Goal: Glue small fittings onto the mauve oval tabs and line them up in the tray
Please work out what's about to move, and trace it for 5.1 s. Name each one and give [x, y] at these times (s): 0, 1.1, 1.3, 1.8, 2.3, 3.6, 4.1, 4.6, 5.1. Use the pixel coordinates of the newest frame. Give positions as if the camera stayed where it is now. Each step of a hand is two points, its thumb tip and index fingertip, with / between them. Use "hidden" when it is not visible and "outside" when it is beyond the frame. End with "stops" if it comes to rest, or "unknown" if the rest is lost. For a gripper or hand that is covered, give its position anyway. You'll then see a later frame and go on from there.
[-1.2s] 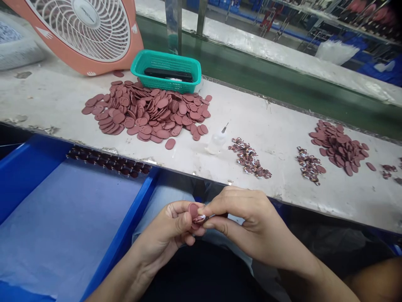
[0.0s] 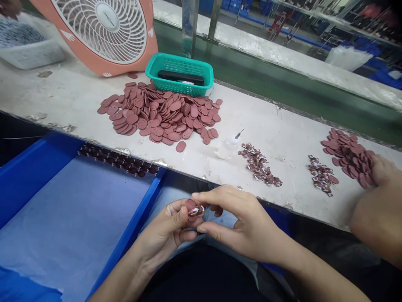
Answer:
clear plastic glue bottle: [229, 147] [229, 147] [229, 147] [229, 147] [229, 147] [232, 181] [259, 201] [267, 230] [264, 229]
mauve oval tab: [191, 209] [140, 188] [130, 186] [139, 179] hidden hidden hidden hidden hidden
mauve oval tab: [181, 146] [181, 146] [181, 146] [181, 146] [181, 146] [204, 191] [188, 193] [196, 202] [195, 203]
small brown and white fitting: [197, 211] [134, 195] [122, 194] [134, 182] hidden hidden hidden hidden hidden
left hand: [190, 208]/[196, 206] [138, 199]/[131, 200] [131, 193]/[127, 197] [142, 179]/[140, 182] unknown
right hand: [201, 224]/[195, 202] [143, 200]/[139, 193] [130, 197]/[130, 193] [170, 202]/[163, 198] [194, 199]/[188, 195] [210, 185]/[216, 177] [247, 204]/[254, 188] [278, 258]/[252, 209] [264, 253]/[251, 205]

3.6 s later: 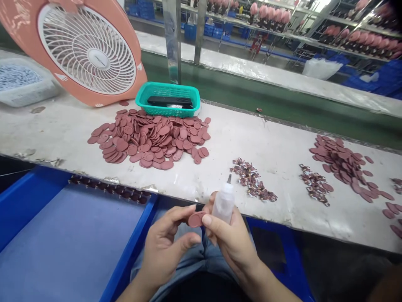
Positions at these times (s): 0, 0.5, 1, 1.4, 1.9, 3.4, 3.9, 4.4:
clear plastic glue bottle: [223, 206] [253, 226] [260, 267] [255, 267] hidden hidden [200, 176] [201, 178]
mauve oval tab: [197, 219] [178, 225] [186, 235] [185, 237] [185, 236] [180, 231] hidden hidden
left hand: [197, 232]/[193, 209] [175, 231]/[185, 213] [179, 243]/[189, 221] [179, 245]/[188, 222] [178, 245]/[187, 222] [179, 234]/[180, 216] unknown
right hand: [200, 214]/[208, 201] [241, 230]/[246, 211] outside/[244, 239] [256, 301]/[241, 237] unknown

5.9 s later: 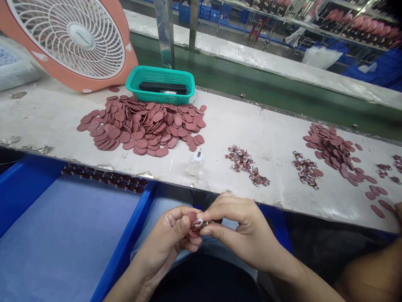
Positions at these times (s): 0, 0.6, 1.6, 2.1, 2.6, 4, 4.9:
mauve oval tab: [193, 223] [192, 222] [190, 220] [189, 221] [182, 223] [124, 201] hidden
small brown and white fitting: [199, 223] [197, 223] [196, 223] [194, 225] [186, 222] [117, 202] hidden
left hand: [193, 214]/[199, 220] [193, 212]/[198, 217] [194, 213]/[197, 214] [193, 214]/[195, 213] [181, 215]/[190, 217] [123, 200]/[122, 204] [129, 185]/[123, 179]
right hand: [200, 228]/[194, 222] [199, 229]/[193, 224] [198, 226]/[195, 223] [195, 227]/[190, 225] [192, 239]/[188, 207] [140, 230]/[135, 224] [202, 191]/[204, 177]

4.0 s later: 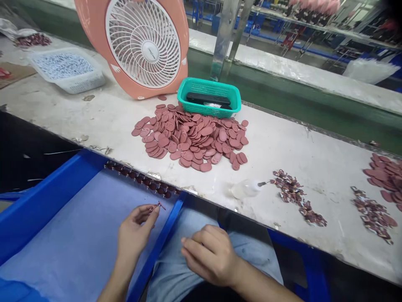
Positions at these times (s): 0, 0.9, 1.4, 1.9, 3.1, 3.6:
clear plastic glue bottle: [246, 189] [246, 189] [257, 195] [274, 228] outside outside
mauve oval tab: hidden hidden [212, 198] [250, 242] [252, 249] [250, 248]
left hand: [162, 207]/[158, 209] [173, 194]/[169, 188] [203, 207]/[219, 204] [251, 242]/[233, 223] [257, 248]/[247, 229] [255, 248]/[245, 229]
right hand: [186, 249]/[182, 241] [257, 221]/[268, 209] [250, 202]/[251, 189] [252, 242]/[258, 226] outside/[333, 280] outside/[326, 279]

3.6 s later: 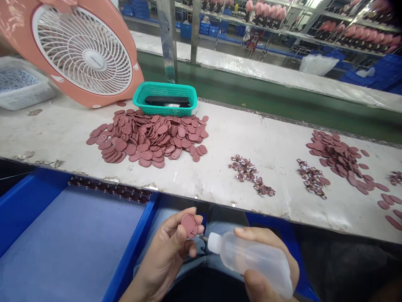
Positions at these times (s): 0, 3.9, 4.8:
clear plastic glue bottle: [252, 260] [190, 175] [190, 175]
mauve oval tab: [189, 225] hidden [204, 243]
small brown and white fitting: hidden [246, 205] [216, 239]
right hand: [245, 279]/[241, 233] [246, 205]/[238, 196] [216, 248]/[213, 239]

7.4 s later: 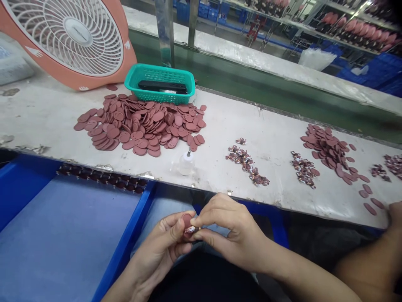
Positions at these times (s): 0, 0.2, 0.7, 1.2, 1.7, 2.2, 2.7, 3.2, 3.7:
clear plastic glue bottle: [187, 164] [187, 164] [187, 164] [187, 164] [187, 164] [187, 164] [187, 164] [187, 164] [200, 173]
mauve oval tab: [187, 224] [183, 223] [176, 222] [169, 218] [120, 202] [46, 192] [50, 182] [53, 180] hidden
small brown and white fitting: [192, 230] [188, 226] [178, 226] [172, 224] [110, 216] [35, 194] hidden hidden hidden
left hand: [190, 219]/[193, 216] [184, 217]/[190, 218] [176, 220]/[182, 215] [164, 213]/[179, 209] [119, 215]/[120, 216] [41, 192]/[43, 194] [57, 183]/[48, 181] [58, 182]/[49, 181] [75, 179]/[43, 165]
right hand: [195, 234]/[191, 228] [193, 243]/[189, 217] [183, 228]/[181, 227] [177, 225]/[174, 221] [124, 219]/[114, 216] [125, 226]/[119, 227] [147, 213]/[141, 216] [152, 209]/[146, 211] [197, 183]/[203, 166]

